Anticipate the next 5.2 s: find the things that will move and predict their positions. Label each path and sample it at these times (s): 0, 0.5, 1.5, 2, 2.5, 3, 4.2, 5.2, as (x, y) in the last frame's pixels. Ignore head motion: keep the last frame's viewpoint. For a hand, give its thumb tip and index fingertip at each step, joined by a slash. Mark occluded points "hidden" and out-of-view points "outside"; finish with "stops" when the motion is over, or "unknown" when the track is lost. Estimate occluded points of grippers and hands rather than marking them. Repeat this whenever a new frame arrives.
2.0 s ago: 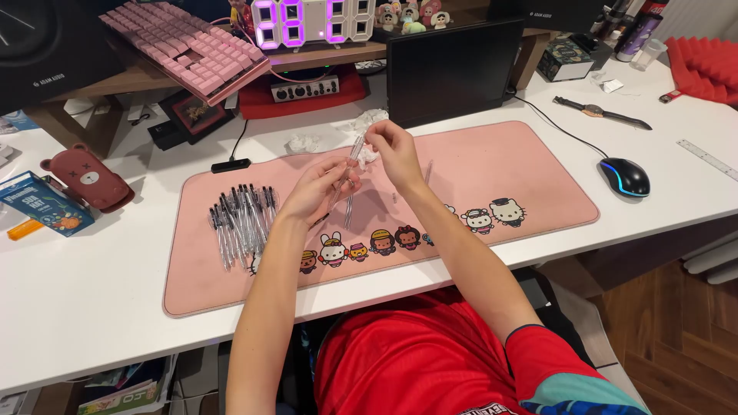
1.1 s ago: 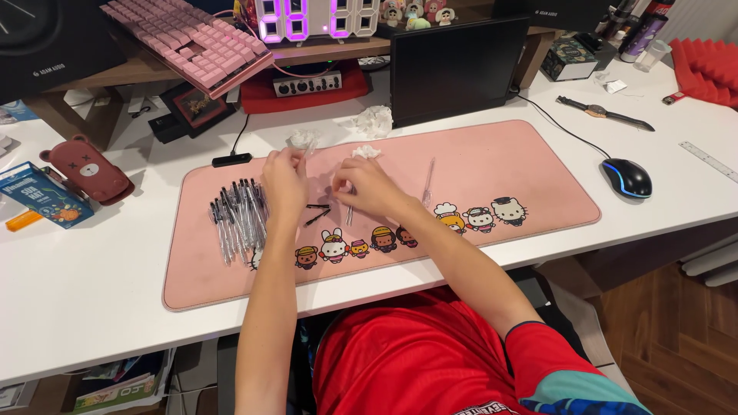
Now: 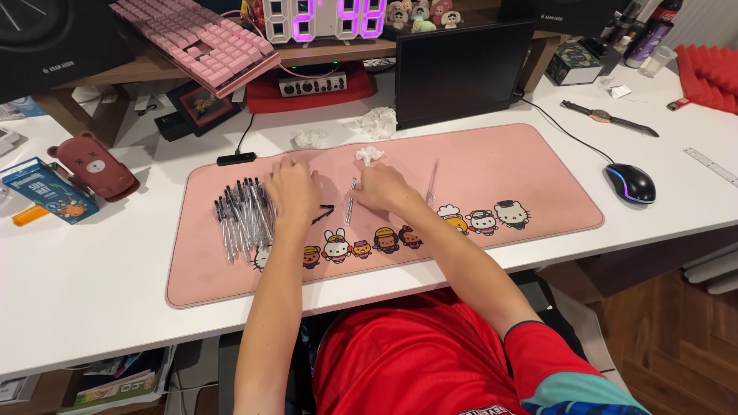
thin pen refill: (349, 201) (348, 202) (334, 208) (329, 174) (322, 128) (355, 129) hidden (338, 130)
small crumpled white tissue: (369, 154) (369, 154) (369, 154) (363, 151) (357, 148) (352, 144) (390, 124) (369, 171)
left hand: (312, 176)/(305, 172) (344, 188)/(339, 186) (341, 184)/(341, 184) (349, 163)/(352, 176) (331, 153)/(329, 157) (349, 155)/(348, 167) (340, 158)/(339, 170) (332, 150)/(341, 163)
right hand: (348, 194)/(365, 192) (356, 190)/(366, 194) (353, 187)/(356, 184) (345, 142)/(344, 148) (370, 162)/(362, 157) (348, 144)/(347, 142) (387, 118)/(386, 120) (363, 151)/(361, 144)

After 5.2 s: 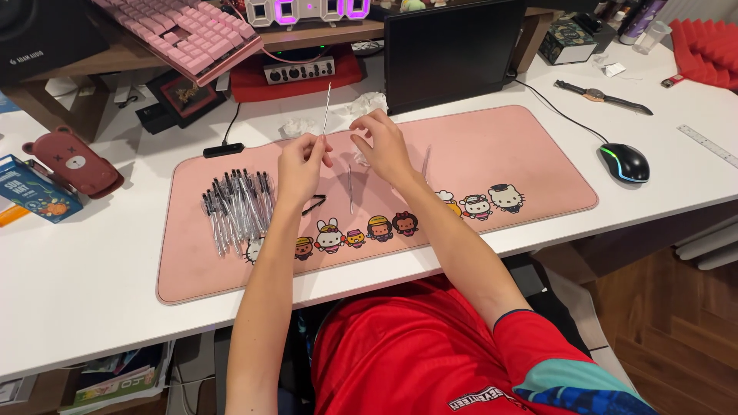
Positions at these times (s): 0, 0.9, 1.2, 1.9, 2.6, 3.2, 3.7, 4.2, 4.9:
clear pen barrel: hidden hidden hidden (299, 173) hidden hidden (317, 166) (340, 177) (336, 164)
thin pen refill: (326, 115) (344, 113) (328, 116) (288, 129) (320, 133) (359, 97) (384, 109) (379, 116) (344, 143)
small crumpled white tissue: (361, 158) (339, 132) (336, 135) stops
left hand: (321, 137)/(332, 150) (339, 147)/(343, 151) (313, 130)/(323, 124) (272, 119)/(273, 121) (311, 126)/(311, 125) (297, 150)/(291, 148) (320, 159)/(317, 146) (349, 166)/(351, 156) (344, 154)/(345, 145)
right hand: (354, 138)/(352, 130) (338, 133)/(338, 135) (334, 137)/(334, 143) (334, 145)/(338, 156) (342, 130)/(335, 120) (374, 101)/(366, 94) (392, 91)/(384, 99) (397, 88)/(395, 79) (355, 112)/(346, 111)

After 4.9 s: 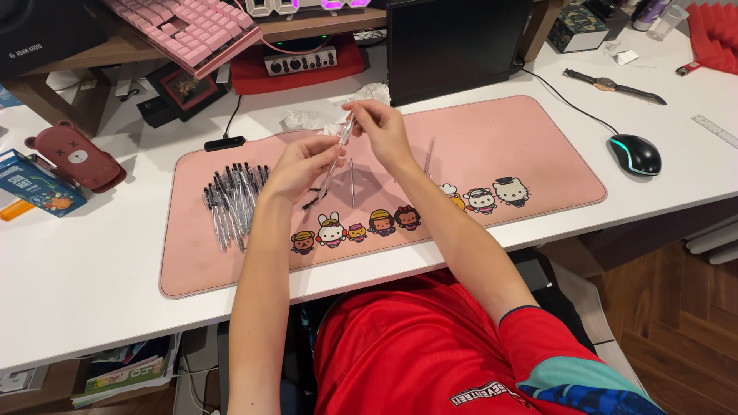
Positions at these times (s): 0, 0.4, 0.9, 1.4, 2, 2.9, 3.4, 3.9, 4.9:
clear pen barrel: (334, 159) (333, 157) (293, 136) hidden hidden hidden hidden hidden hidden
black pen grip piece: (315, 189) (315, 189) (315, 189) (311, 193) (328, 141) (322, 127) (327, 142) (326, 139) (325, 133)
large crumpled white tissue: (371, 95) (371, 95) (371, 95) (371, 95) (371, 95) (365, 100) (339, 123) (340, 144) (338, 129)
left hand: (343, 148)/(344, 139) (341, 145)/(341, 137) (294, 139)/(290, 131) (294, 166)/(287, 161) (323, 141)/(324, 138) (313, 130)/(314, 124) (330, 148)/(330, 134) (336, 143)/(333, 133) (340, 134)/(338, 133)
right hand: (354, 105)/(345, 104) (350, 108)/(336, 111) (330, 156)/(331, 153) (321, 191)/(328, 188) (341, 138)/(340, 132) (383, 105)/(384, 105) (353, 136)/(344, 111) (341, 153)/(336, 152) (346, 138)/(347, 126)

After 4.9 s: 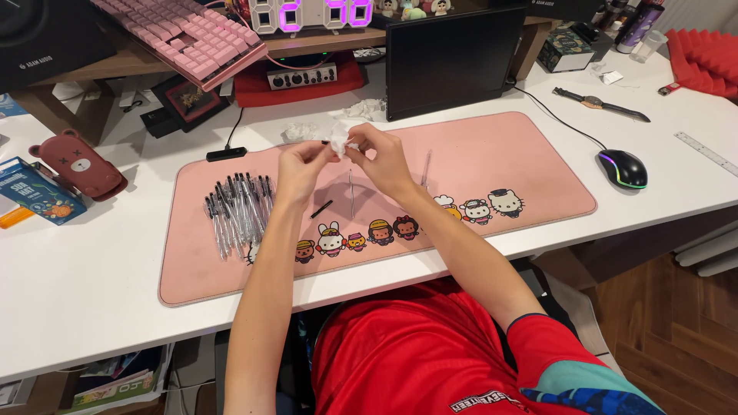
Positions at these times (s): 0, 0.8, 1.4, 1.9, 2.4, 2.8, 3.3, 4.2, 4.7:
clear pen barrel: hidden hidden hidden hidden hidden hidden hidden (313, 161) (328, 151)
black pen grip piece: (326, 143) (338, 137) (342, 147) (341, 145) (343, 143) (326, 133) (323, 138) (350, 126) (362, 125)
large crumpled white tissue: (340, 138) (347, 121) (348, 126) (347, 124) (348, 121) (349, 136) (351, 138) stops
left hand: (340, 144)/(338, 143) (333, 141)/(340, 136) (344, 148)/(337, 147) (342, 151)/(336, 147) (343, 151)/(338, 147) (321, 142)/(324, 135) (331, 138)/(328, 139) (318, 164)/(310, 167) (333, 156)/(329, 146)
right hand: (347, 148)/(347, 137) (354, 136)/(351, 123) (350, 143)/(351, 130) (349, 141)/(350, 124) (354, 136)/(356, 122) (367, 146)/(364, 124) (330, 162)/(336, 146) (366, 125)/(361, 118) (375, 117)/(372, 108)

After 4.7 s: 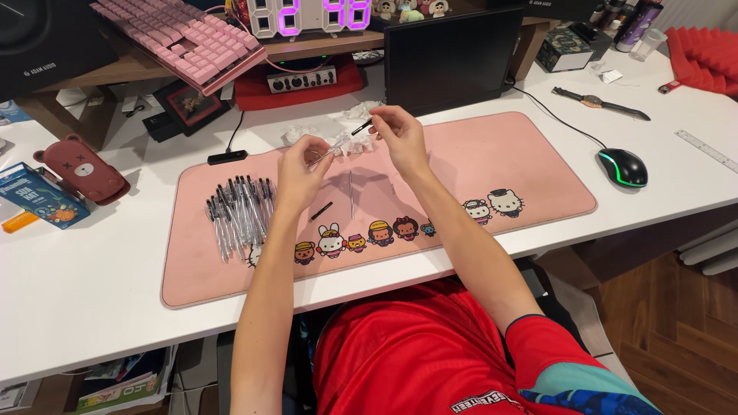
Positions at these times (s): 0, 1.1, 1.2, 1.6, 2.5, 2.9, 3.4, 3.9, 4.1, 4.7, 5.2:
clear pen barrel: (327, 153) (330, 153) (330, 155) (332, 157) (343, 153) (348, 149) stops
black pen grip piece: (361, 127) (351, 137) (350, 140) (347, 142) (350, 133) (353, 123) stops
left hand: (332, 158)/(328, 148) (334, 156)/(331, 148) (336, 156)/(332, 148) (337, 158)/(333, 151) (349, 158)/(342, 149) (347, 160)/(355, 159) stops
right hand: (374, 118)/(371, 110) (359, 129)/(359, 123) (356, 130)/(357, 125) (356, 131)/(355, 130) (348, 139)/(350, 118) (344, 148)/(354, 106) (343, 143)/(354, 107) (349, 134)/(351, 108) (349, 135)/(354, 107) (343, 143)/(356, 103) (345, 141)/(355, 107)

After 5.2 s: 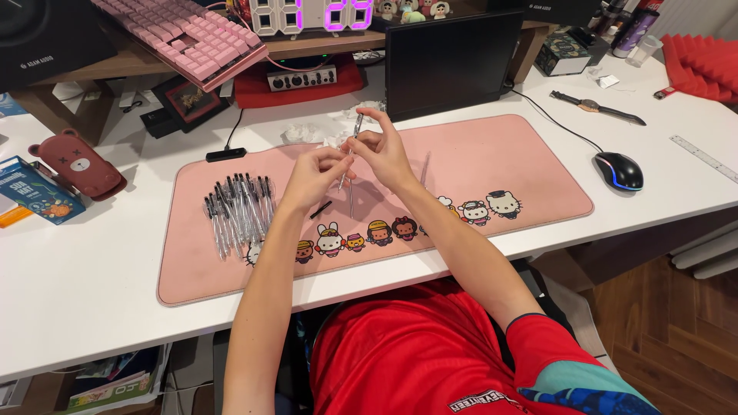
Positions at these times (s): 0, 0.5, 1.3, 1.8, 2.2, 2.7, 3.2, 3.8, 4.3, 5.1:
clear pen barrel: (351, 149) (349, 150) (332, 123) (344, 149) (348, 119) (341, 143) (236, 147) (230, 212) (217, 222) (217, 222)
black pen grip piece: (357, 124) (359, 125) (359, 122) (329, 171) (330, 121) hidden hidden hidden hidden hidden
large crumpled white tissue: hidden hidden (350, 141) (350, 141) (350, 141) (350, 141) (350, 141) (350, 141) (350, 141) (324, 130)
clear pen barrel: (424, 169) (424, 169) (424, 169) (424, 169) (424, 169) (424, 169) (424, 169) (383, 139) (345, 111) (295, 104)
left hand: (352, 160)/(354, 160) (348, 161)/(352, 158) (293, 124)/(311, 121) (339, 146)/(345, 172) (259, 121)/(309, 120) (350, 171)/(347, 158) (246, 146)/(245, 157) (240, 182)/(219, 209) (323, 135)/(321, 137) (298, 129)/(308, 133)
right hand: (346, 141)/(356, 107) (349, 135)/(347, 131) (364, 124)/(362, 120) (351, 131)/(343, 131) (378, 113)/(375, 120) (348, 133)/(343, 130) (328, 209)/(319, 194) (428, 168)/(424, 153) (332, 114)/(339, 108) (333, 119)/(336, 113)

